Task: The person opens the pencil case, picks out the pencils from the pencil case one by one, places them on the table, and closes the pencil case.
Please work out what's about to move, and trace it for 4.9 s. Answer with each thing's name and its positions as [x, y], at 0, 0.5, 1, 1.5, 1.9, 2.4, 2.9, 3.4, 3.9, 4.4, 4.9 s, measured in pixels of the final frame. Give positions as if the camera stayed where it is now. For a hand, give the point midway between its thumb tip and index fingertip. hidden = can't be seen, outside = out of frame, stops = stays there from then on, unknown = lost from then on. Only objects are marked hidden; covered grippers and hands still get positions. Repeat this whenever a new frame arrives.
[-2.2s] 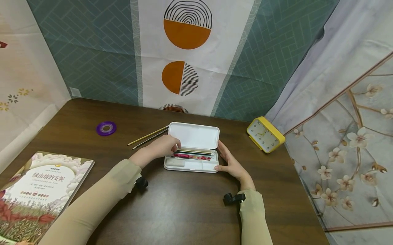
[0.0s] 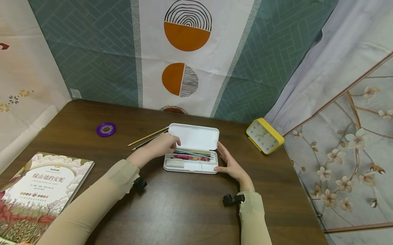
teal pencil: [192, 152] [188, 143] [166, 119] [152, 118] [152, 126] [154, 129] [153, 130] stops
left hand: [175, 149] [168, 139] [144, 121] [133, 123] [134, 128] [134, 131] [135, 133] [138, 128] [158, 130] [172, 142] [174, 149]

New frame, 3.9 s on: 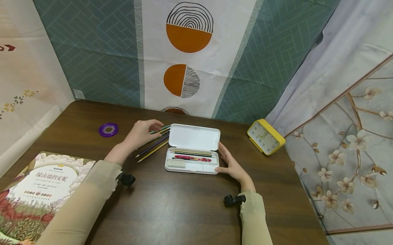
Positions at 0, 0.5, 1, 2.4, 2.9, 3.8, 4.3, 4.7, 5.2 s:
black pencil: [193, 154] [193, 154] [193, 154] [193, 154] [194, 154] [194, 155] [194, 154] [194, 144] [179, 118]
left hand: [159, 131] [173, 142] [176, 149] [177, 151] [178, 151] [179, 150] [180, 148] [177, 138] [155, 117]

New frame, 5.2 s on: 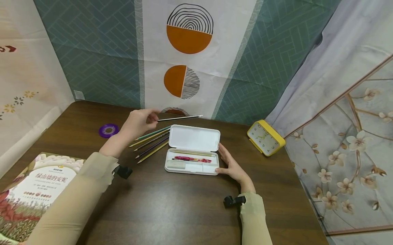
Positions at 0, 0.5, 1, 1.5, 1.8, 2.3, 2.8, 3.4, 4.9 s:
black pencil: [179, 118] [159, 113] [155, 122] [156, 126] [156, 125] [156, 126] [158, 129] stops
left hand: [155, 117] [138, 117] [136, 126] [137, 129] [137, 130] [137, 131] [142, 127] [171, 129] [184, 153]

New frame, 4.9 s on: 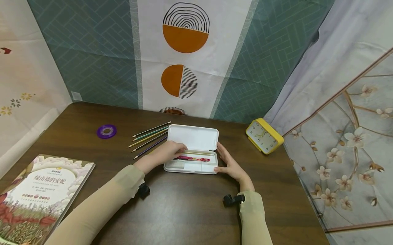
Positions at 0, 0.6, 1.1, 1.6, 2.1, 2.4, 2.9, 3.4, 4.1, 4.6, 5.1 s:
yellow pencil: [194, 153] [194, 153] [194, 154] [194, 154] [195, 156] [195, 156] [195, 156] [194, 155] [184, 137] [166, 112] [154, 113]
left hand: [183, 153] [183, 153] [185, 152] [185, 152] [185, 151] [185, 151] [185, 151] [184, 150] [169, 131] [150, 112] [140, 115]

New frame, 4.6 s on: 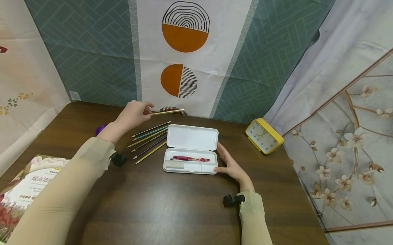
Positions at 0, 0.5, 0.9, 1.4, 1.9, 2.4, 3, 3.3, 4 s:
yellow pencil: [165, 112] [153, 111] [149, 120] [149, 123] [149, 126] [139, 133] stops
left hand: [149, 111] [139, 115] [136, 122] [137, 124] [137, 126] [151, 124] [168, 126] [169, 128] [169, 131]

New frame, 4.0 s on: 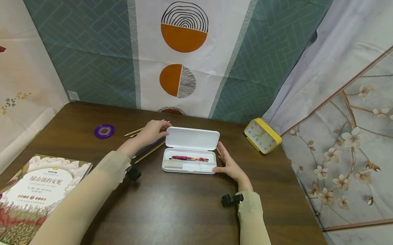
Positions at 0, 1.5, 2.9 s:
white pencil case: [190, 150] [190, 159] [190, 159]
left hand: [168, 131] [168, 158] [168, 157]

